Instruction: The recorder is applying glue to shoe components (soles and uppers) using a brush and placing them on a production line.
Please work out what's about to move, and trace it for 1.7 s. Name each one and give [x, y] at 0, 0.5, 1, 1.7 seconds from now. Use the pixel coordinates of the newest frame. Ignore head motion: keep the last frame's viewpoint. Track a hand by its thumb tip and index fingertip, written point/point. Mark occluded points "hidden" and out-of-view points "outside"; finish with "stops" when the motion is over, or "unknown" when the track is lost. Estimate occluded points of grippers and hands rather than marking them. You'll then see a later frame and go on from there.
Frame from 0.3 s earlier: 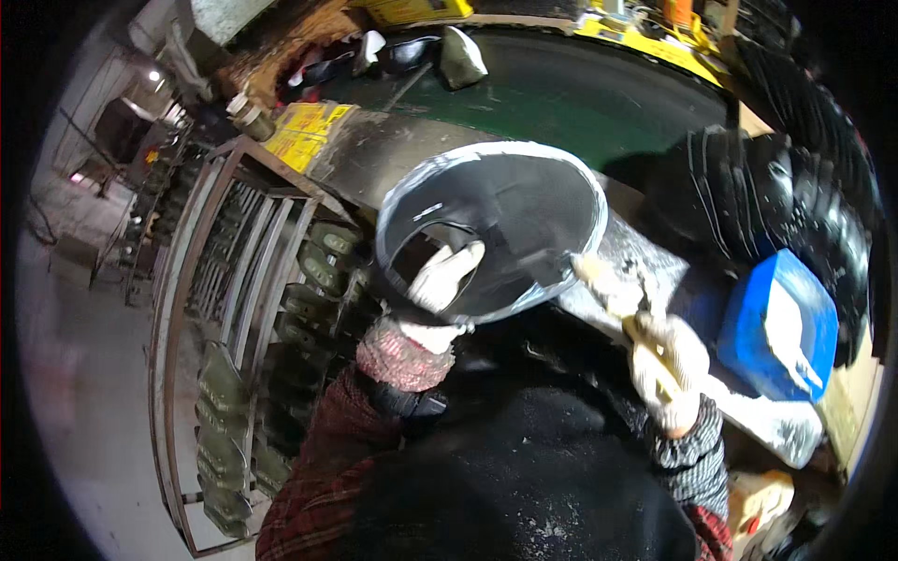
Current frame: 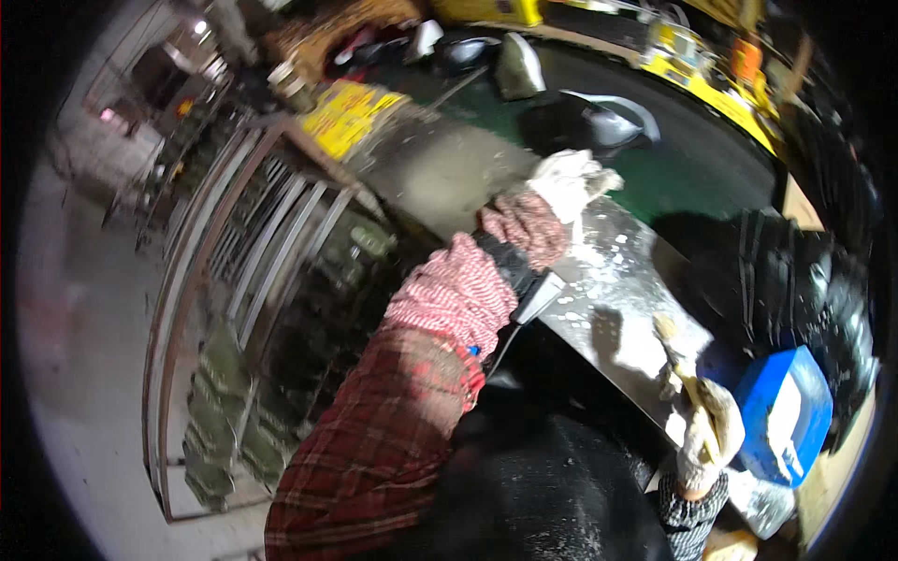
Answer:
glue brush: [682, 365] [571, 343] [547, 365] [700, 381]
olive green shoe last: hidden [225, 348] [262, 282] hidden
left hand: [594, 181]/[601, 171] [213, 356]/[205, 352] [252, 295]/[256, 287] [295, 235]/[349, 220]
right hand: [694, 405]/[702, 387] [611, 369]/[608, 349] [567, 400]/[567, 364] [693, 397]/[691, 381]

